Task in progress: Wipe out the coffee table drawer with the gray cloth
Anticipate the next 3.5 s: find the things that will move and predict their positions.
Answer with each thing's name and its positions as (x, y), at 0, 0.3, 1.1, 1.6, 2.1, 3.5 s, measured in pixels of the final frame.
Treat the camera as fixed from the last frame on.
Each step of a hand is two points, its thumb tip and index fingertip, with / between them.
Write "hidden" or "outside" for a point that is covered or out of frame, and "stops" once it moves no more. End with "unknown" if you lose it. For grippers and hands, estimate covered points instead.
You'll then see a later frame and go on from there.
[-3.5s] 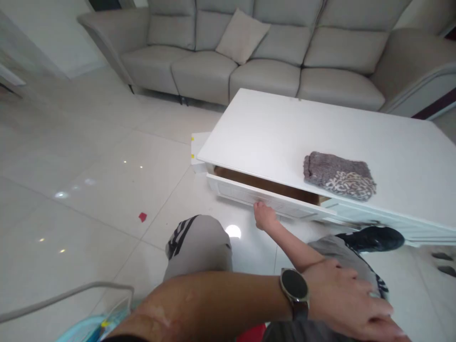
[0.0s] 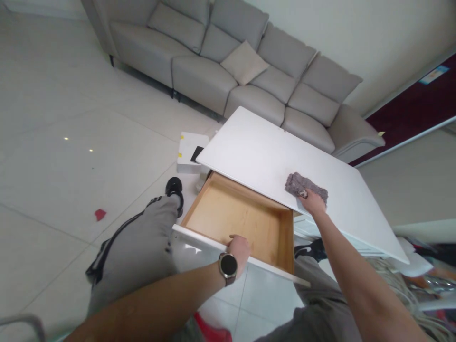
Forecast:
gray patterned cloth: (306, 189) (294, 205) (266, 217) (221, 194) (264, 217) (252, 220)
right hand: (300, 195)/(303, 190) (296, 222)/(292, 207) (257, 223)/(260, 210) (204, 202)/(209, 191) (252, 218)/(258, 208) (244, 215)/(254, 208)

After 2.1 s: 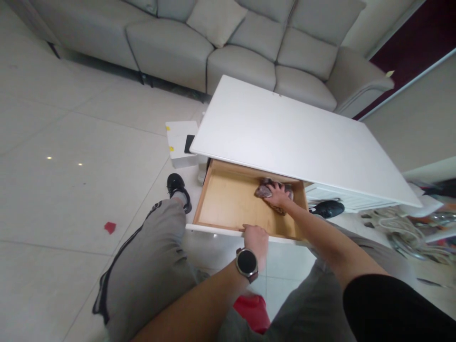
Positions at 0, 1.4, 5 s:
gray patterned cloth: (274, 194) (263, 199) (233, 186)
right hand: (262, 197)/(266, 185) (253, 196)/(262, 186) (226, 185)/(228, 174)

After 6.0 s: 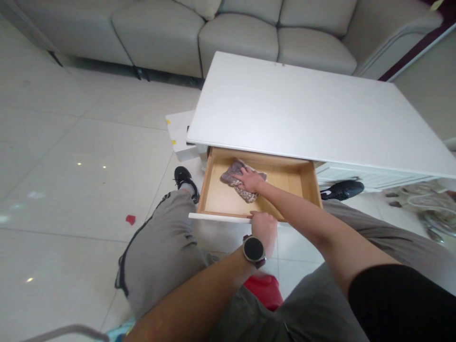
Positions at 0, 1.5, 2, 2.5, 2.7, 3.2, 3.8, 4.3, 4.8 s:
gray patterned cloth: (243, 180) (230, 159) (228, 159) (233, 163) (248, 166) (291, 172) (285, 172) (245, 173) (237, 169)
left hand: (267, 221)/(263, 222) (270, 226)/(274, 220) unknown
right hand: (237, 187)/(232, 175) (229, 158)/(245, 153) (224, 156)/(236, 148) (234, 157)/(249, 149) (249, 158)/(263, 150) (296, 168)/(314, 163) (282, 176)/(286, 162) (239, 180)/(235, 167) (232, 176)/(229, 165)

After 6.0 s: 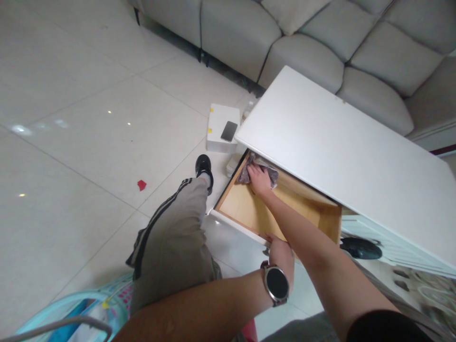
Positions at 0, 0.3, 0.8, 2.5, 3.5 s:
gray patterned cloth: (256, 173) (257, 177) (309, 209) (245, 195) (245, 204)
right hand: (251, 176)/(246, 168) (253, 183)/(248, 175) (301, 212)/(301, 201) (247, 190)/(248, 178) (246, 204)/(234, 198)

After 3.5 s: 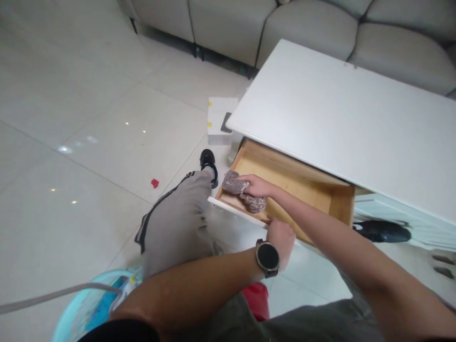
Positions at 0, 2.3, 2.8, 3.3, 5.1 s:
white-fronted wooden drawer: hidden hidden (286, 196) (282, 196) (270, 193)
gray patterned cloth: (243, 191) (228, 176) (264, 172) (290, 183) (344, 210)
right hand: (244, 191)/(232, 186) (227, 189)/(217, 186) (259, 185)/(250, 172) (285, 195)/(283, 183) (329, 229)/(324, 225)

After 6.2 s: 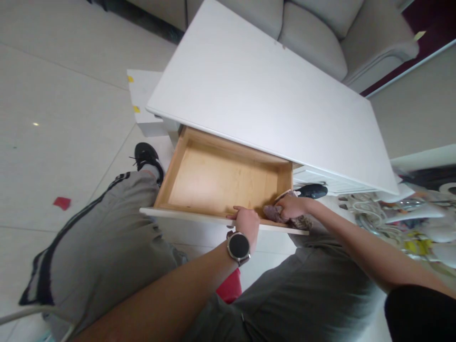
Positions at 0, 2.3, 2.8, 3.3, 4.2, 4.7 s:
gray patterned cloth: (285, 212) (212, 202) (279, 203) (278, 200) (247, 185) (227, 170)
right hand: (285, 218)/(282, 218) (206, 212)/(201, 206) (276, 220)/(274, 218) (272, 203)/(270, 199) (245, 196)/(245, 178) (214, 181)/(216, 165)

